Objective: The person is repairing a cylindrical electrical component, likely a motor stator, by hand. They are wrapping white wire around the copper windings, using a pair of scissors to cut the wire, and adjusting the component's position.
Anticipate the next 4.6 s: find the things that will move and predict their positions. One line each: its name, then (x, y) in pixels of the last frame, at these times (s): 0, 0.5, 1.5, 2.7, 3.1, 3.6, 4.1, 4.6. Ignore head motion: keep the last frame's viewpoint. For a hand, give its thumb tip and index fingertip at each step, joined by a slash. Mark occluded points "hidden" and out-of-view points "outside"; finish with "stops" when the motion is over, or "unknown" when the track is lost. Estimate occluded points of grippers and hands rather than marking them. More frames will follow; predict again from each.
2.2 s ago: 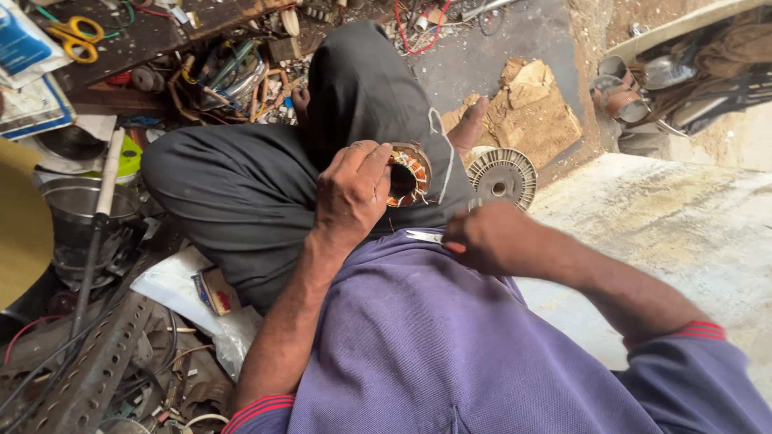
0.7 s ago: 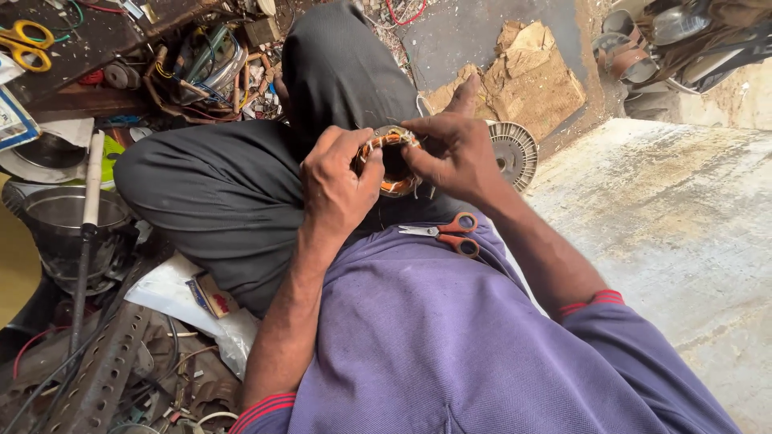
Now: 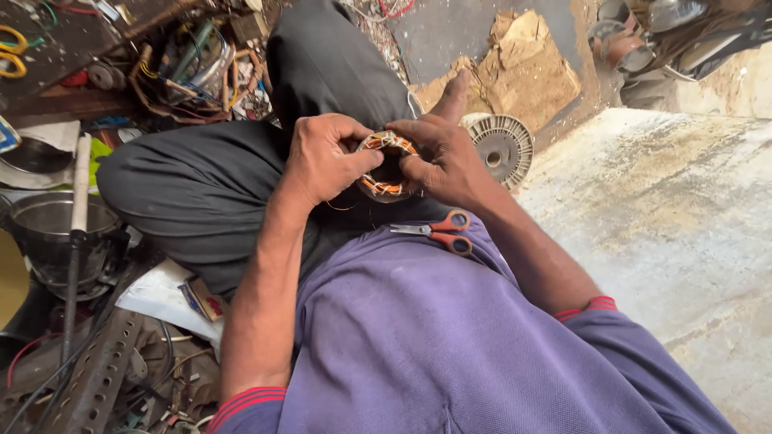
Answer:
motor stator with copper windings: (388, 166) (387, 173) (393, 204) (411, 197) (403, 176) (400, 173) (401, 161) (414, 171)
left hand: (379, 151)/(373, 137) (377, 152)/(377, 139) (418, 244)/(360, 167) (372, 202)/(387, 148) (368, 181)/(353, 142) (364, 170)/(372, 146) (368, 154)/(367, 145) (388, 160)/(385, 139)
right hand: (410, 164)/(392, 128) (408, 171)/(389, 132) (414, 198)/(395, 156) (454, 151)/(423, 148) (406, 168)/(380, 134) (400, 161)/(380, 132) (396, 147)/(377, 135) (395, 155)/(377, 171)

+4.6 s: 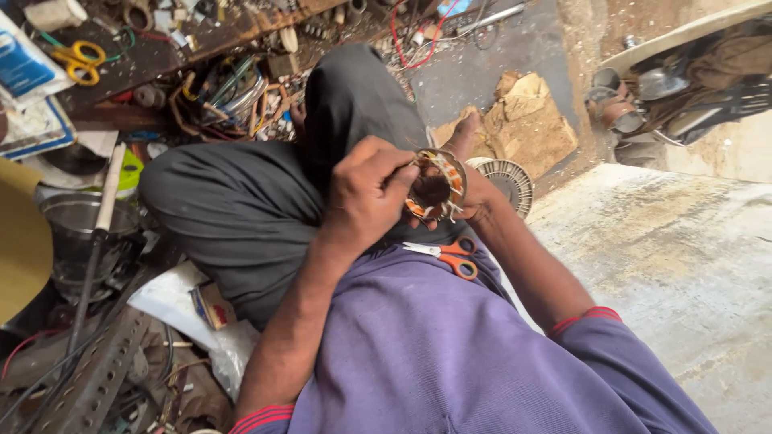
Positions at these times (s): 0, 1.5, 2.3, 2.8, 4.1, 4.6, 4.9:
motor stator with copper windings: (432, 184) (422, 171) (403, 159) (405, 164) (416, 168) (409, 157) (412, 158)
left hand: (411, 170)/(410, 151) (378, 204)/(368, 171) (394, 145)/(391, 131) (402, 165)/(389, 139) (416, 150)/(411, 144) (405, 153)/(393, 134) (396, 148)/(393, 134)
right hand: (414, 169)/(394, 183) (456, 160)/(442, 135) (418, 164)/(418, 123) (418, 169)/(408, 130) (423, 172)/(418, 125) (427, 147)/(419, 119) (419, 147)/(415, 133)

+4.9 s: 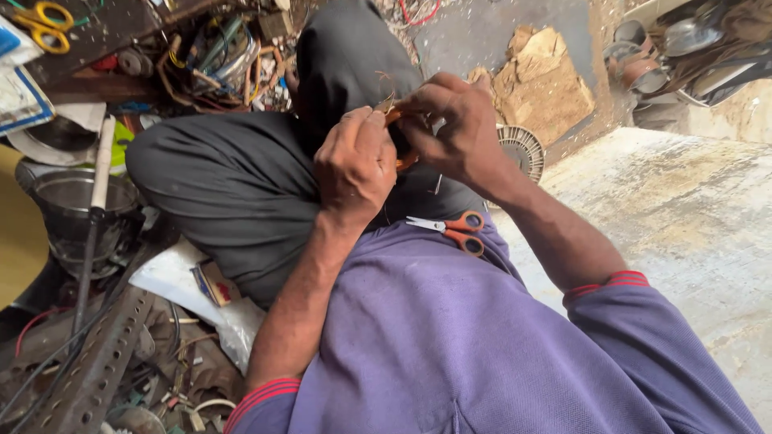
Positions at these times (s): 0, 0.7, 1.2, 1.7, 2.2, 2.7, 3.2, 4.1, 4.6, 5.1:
left hand: (383, 125)/(380, 109) (378, 116)/(372, 110) (385, 125)/(382, 91) (399, 162)/(388, 150) (388, 171)/(386, 138) (389, 137)/(378, 116) (394, 160)/(377, 124) (395, 174)/(386, 154) (384, 169)/(384, 162) (384, 161)/(394, 140)
right hand: (408, 124)/(404, 109) (394, 119)/(408, 121) (403, 127)/(396, 84) (412, 118)/(397, 86) (406, 134)/(401, 93) (410, 131)/(394, 104) (422, 127)/(405, 100) (424, 167)/(414, 151) (413, 177)/(406, 157) (416, 175)/(409, 160)

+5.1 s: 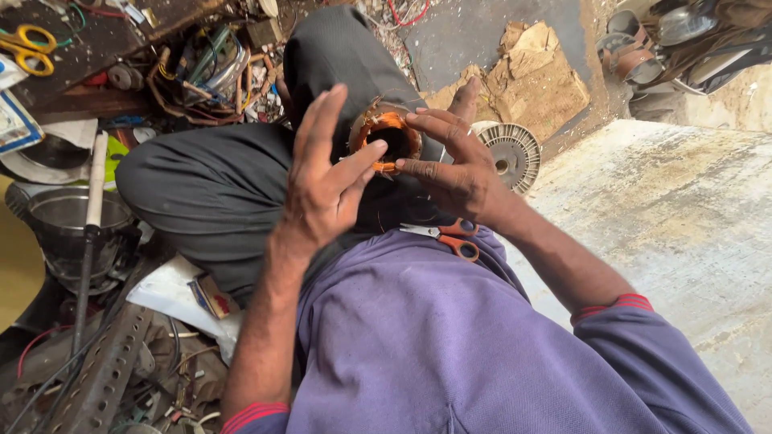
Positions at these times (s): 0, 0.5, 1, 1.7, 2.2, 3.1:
motor stator with copper windings: (386, 139) (392, 135) (393, 140) (398, 128) (387, 134) (382, 148)
left hand: (373, 170)/(382, 149) (390, 172)/(387, 150) (376, 159)/(374, 146) (402, 156)/(391, 155) (383, 172)/(383, 155) (363, 142)/(353, 126)
right hand: (407, 182)/(398, 168) (413, 165)/(411, 157) (395, 182)/(397, 166) (415, 149)/(403, 92) (401, 131)/(386, 96) (379, 138)/(364, 110)

